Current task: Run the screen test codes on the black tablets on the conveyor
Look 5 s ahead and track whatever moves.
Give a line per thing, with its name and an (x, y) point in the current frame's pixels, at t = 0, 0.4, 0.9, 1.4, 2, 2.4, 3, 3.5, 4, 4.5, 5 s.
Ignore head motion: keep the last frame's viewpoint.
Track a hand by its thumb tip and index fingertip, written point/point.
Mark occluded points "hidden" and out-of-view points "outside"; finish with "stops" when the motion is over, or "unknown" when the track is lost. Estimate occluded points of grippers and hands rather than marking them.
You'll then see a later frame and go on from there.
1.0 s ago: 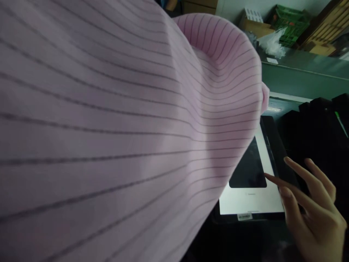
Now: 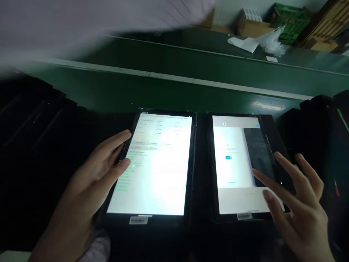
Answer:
right hand: (266, 189)/(255, 175) (274, 187)/(263, 175) (278, 184)/(267, 175) (263, 189)/(253, 177) (268, 187)/(268, 169) (285, 188)/(280, 172) (283, 167)/(270, 164) (280, 167)/(268, 167) (280, 168)/(268, 167) (279, 159)/(264, 153) (271, 156)/(258, 150)

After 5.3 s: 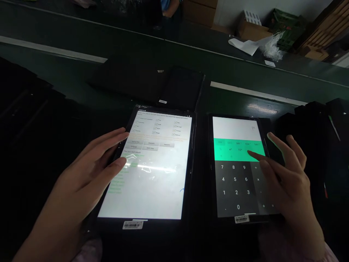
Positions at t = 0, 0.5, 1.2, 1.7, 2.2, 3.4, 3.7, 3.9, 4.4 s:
right hand: (263, 161)/(250, 154) (260, 183)/(244, 175) (269, 177)/(252, 172) (282, 173)/(269, 170) (279, 175)/(267, 171) (279, 177)/(265, 173) (280, 177)/(266, 173) (280, 171)/(267, 163) (279, 160)/(263, 154)

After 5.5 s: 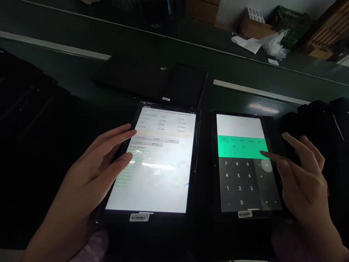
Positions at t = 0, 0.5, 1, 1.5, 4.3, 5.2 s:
left hand: (132, 151)/(136, 135) (132, 152)/(135, 136) (131, 151)/(135, 136) (133, 152)/(136, 137) (132, 156)/(140, 141) (131, 158)/(140, 141)
right hand: (278, 161)/(261, 156) (276, 156)/(260, 150) (293, 168)/(269, 164) (247, 194)/(228, 191) unknown

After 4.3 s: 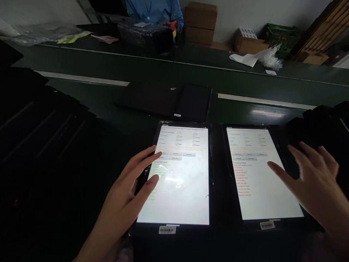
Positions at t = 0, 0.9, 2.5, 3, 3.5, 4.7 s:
black tablet with barcode label: (260, 172) (260, 172) (141, 88) (152, 94) stops
left hand: (157, 170)/(161, 156) (157, 172)/(161, 156) (115, 91)/(115, 90) (144, 83)/(138, 83) (185, 135)/(183, 122) (180, 130)/(186, 120)

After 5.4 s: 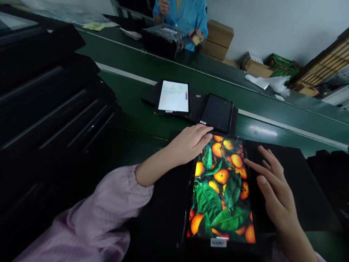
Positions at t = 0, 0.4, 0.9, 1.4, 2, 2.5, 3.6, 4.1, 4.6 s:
left hand: (210, 134)/(213, 130) (210, 135)/(213, 130) (206, 127)/(211, 125) (201, 123)/(207, 124) (199, 120)/(206, 125) (188, 107)/(191, 121) (159, 105)/(160, 88) (165, 102)/(161, 88) (171, 100)/(160, 92)
right hand: (256, 176)/(244, 161) (255, 196)/(237, 186) (234, 229)/(224, 225) (240, 232)/(222, 229) (234, 227)/(222, 225) (231, 220)/(217, 206) (230, 211)/(218, 201) (244, 211)/(231, 201) (245, 208)/(232, 198)

